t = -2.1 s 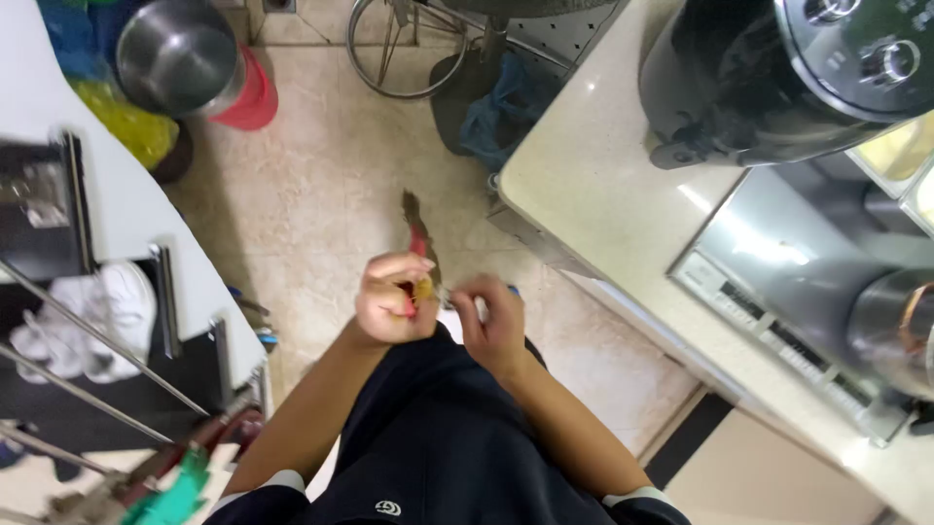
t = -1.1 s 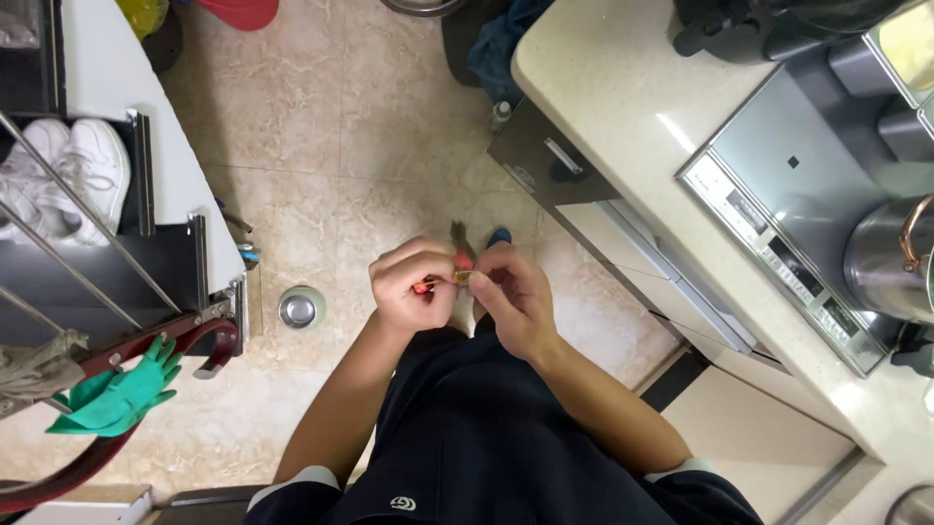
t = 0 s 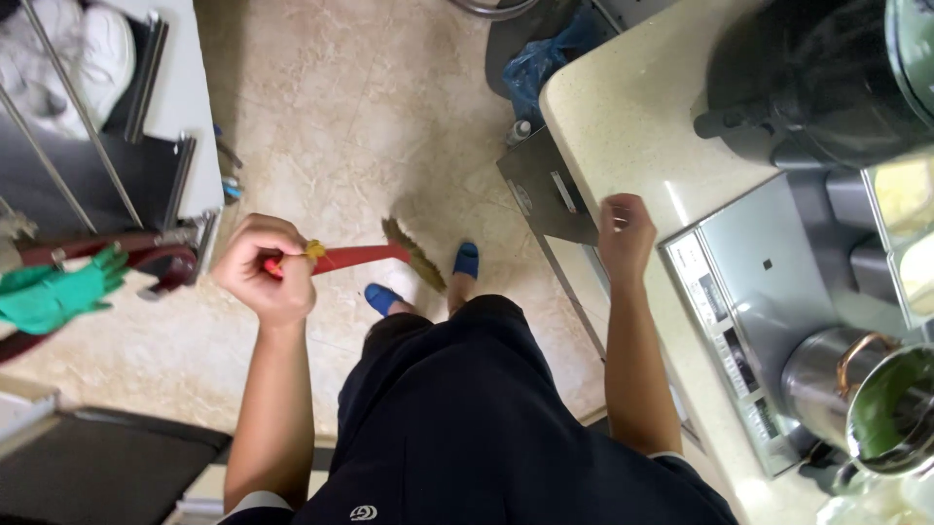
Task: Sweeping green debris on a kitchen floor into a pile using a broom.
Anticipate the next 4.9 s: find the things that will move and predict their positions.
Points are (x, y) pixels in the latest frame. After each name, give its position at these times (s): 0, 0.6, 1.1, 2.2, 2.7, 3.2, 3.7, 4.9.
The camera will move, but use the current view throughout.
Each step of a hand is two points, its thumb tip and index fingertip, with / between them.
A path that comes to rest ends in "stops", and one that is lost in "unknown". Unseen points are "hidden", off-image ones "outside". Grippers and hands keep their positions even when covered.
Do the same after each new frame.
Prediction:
red-handled straw broom: (359, 255) (214, 344) outside outside outside outside outside outside
small metal hook: (620, 222) (556, 220) hidden hidden hidden hidden hidden hidden
left hand: (295, 241)/(294, 249) (201, 386)/(205, 399) outside outside outside outside outside outside
right hand: (606, 204)/(610, 200) (433, 261)/(428, 260) (108, 519)/(121, 510) outside outside outside outside outside

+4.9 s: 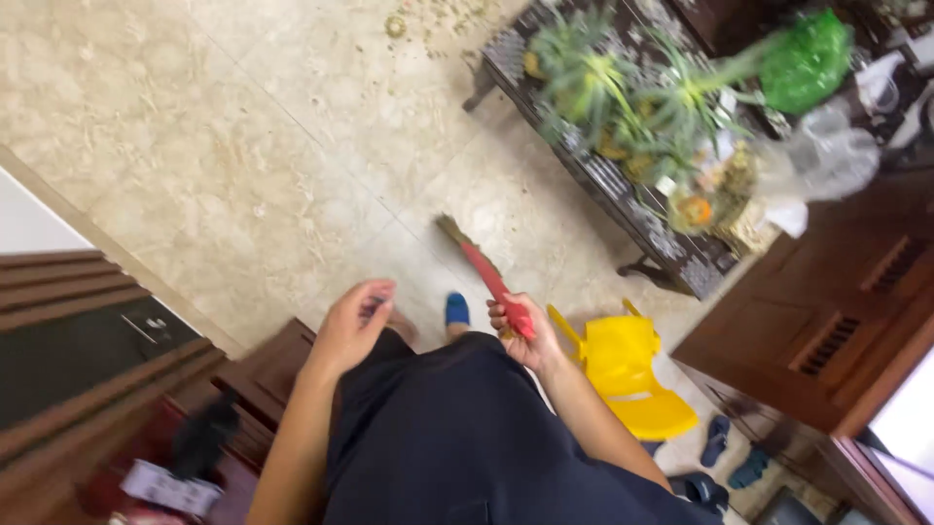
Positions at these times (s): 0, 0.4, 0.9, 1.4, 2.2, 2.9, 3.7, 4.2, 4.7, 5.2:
red-handled straw broom: (482, 264) (355, 92) outside outside outside outside outside outside outside outside
green peel debris: (438, 17) (438, 17) (438, 17) (438, 17) (438, 17) (438, 17) (438, 17) outside outside outside
left hand: (391, 308)/(393, 289) (238, 113)/(249, 106) outside outside outside outside outside outside outside outside
right hand: (509, 293)/(493, 303) (388, 132)/(365, 141) outside outside outside outside outside outside outside outside

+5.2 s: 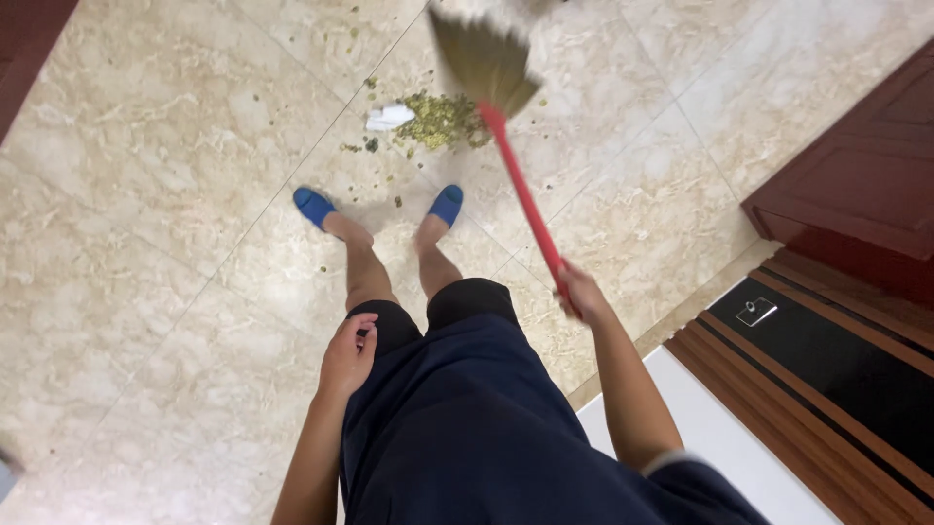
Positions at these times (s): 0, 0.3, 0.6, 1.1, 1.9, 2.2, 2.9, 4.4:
red-handled straw broom: (512, 168) (519, 195) (420, 42) (387, 109) (247, 191) (295, 202) (407, 329) (313, 248)
left hand: (373, 330)/(374, 317) (380, 307)/(381, 294) (387, 338)/(383, 322) (384, 374)/(375, 360) (432, 389)/(422, 376) (476, 388)/(465, 379) (523, 406)/(515, 395) (461, 374)/(451, 365)
right hand: (563, 268)/(560, 256) (579, 310)/(583, 287) (500, 136)/(502, 105) (480, 179)/(481, 163) (379, 220)/(364, 189) (372, 187)/(361, 172) (533, 328)/(501, 301) (471, 236)/(451, 205)

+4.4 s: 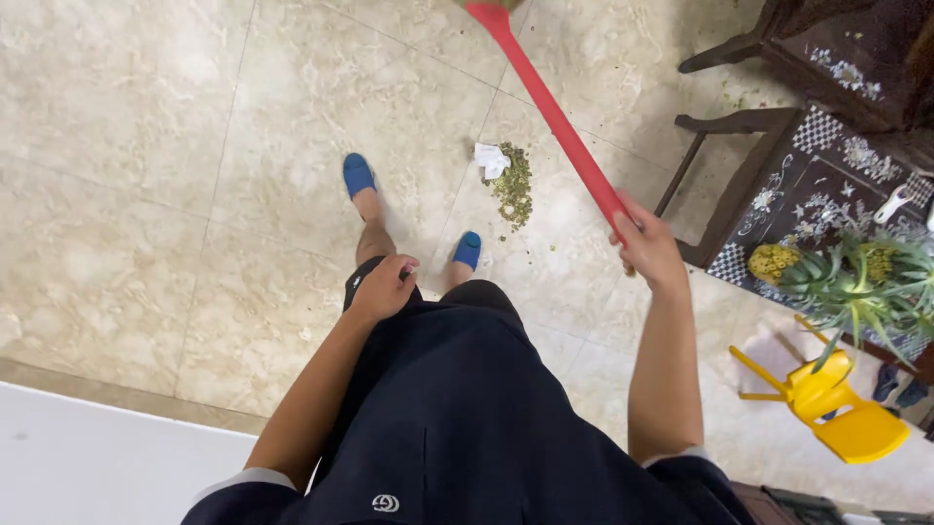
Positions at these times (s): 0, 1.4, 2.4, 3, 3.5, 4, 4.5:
red-handled straw broom: (537, 90) (569, 117) outside (924, 43) (822, 59) (733, 42) (662, 33)
left hand: (415, 275)/(416, 262) (437, 119)/(443, 113) outside outside outside outside outside
right hand: (615, 215)/(615, 193) (526, 260)/(518, 253) outside (859, 37)/(836, 46) (794, 45)/(799, 67) (671, 22)/(670, 49) outside/(591, 23)

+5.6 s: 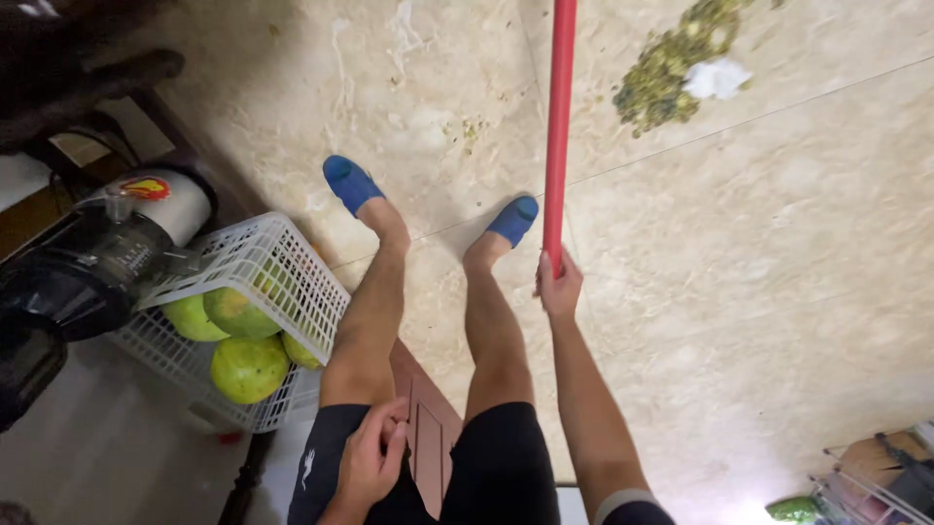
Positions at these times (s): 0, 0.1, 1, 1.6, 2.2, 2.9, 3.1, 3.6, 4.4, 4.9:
red-handled straw broom: (562, 73) (546, 72) (539, 253) (411, 285) (241, 146) (586, 351) (579, 341) (405, 232) (599, 341) (378, 341)
left hand: (399, 427)/(399, 403) (378, 435)/(378, 415) (395, 423)/(390, 389) (428, 440)/(419, 414) (386, 452)/(383, 430) (466, 459)/(458, 437) (474, 465)/(467, 443) (460, 471)/(453, 449) (505, 473)/(508, 453) (469, 477)/(470, 458)
right hand: (544, 253)/(542, 248) (532, 231)/(532, 219) (584, 450)/(587, 440) (593, 507)/(596, 467) (347, 304)/(364, 275) (695, 520)/(699, 495) outside (474, 346)/(480, 322) outside/(700, 522) (493, 436)/(496, 425)

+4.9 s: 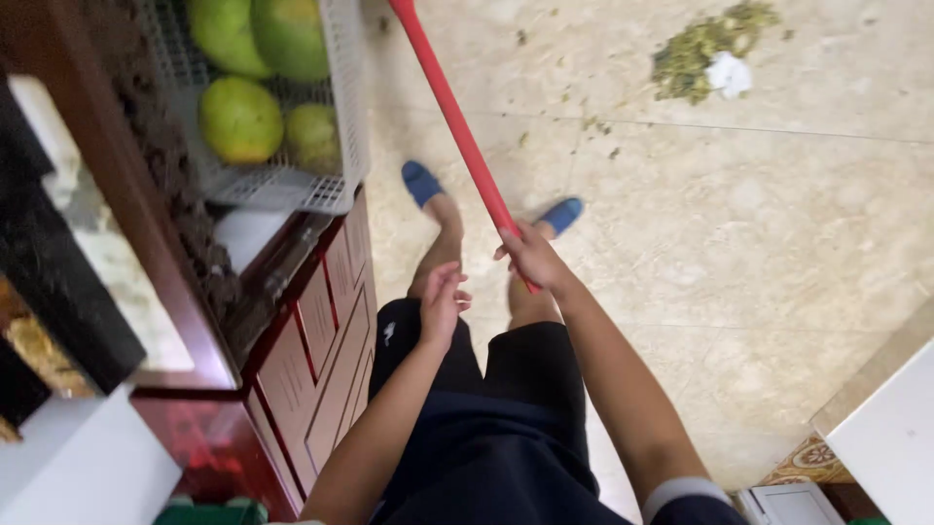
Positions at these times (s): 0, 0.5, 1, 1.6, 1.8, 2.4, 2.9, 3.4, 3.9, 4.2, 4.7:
red-handled straw broom: (441, 90) (595, 185) (780, 211) (566, 139) (578, 140) (743, 251) (637, 259) (817, 161) outside outside (832, 191)
green peel debris: (698, 51) (698, 51) (710, 75) (704, 74) (704, 74) (704, 74) (704, 74) (743, 87) (821, 53) (892, 22) (892, 22)
left hand: (455, 275)/(458, 266) (555, 314)/(549, 302) (623, 335)/(617, 321) (565, 329)/(564, 319) (593, 343)/(589, 330) (724, 369)/(716, 352) (686, 362)/(681, 353) (829, 328)/(819, 316) (813, 321)/(799, 313) (830, 315)/(819, 304) (752, 301)/(745, 289)
right hand: (504, 226)/(501, 230) (711, 289)/(714, 278) (911, 353)/(923, 342) (626, 241)/(621, 226) (643, 258)/(652, 236) (857, 425)/(846, 394) (773, 321)/(768, 315) outside outside outside outside

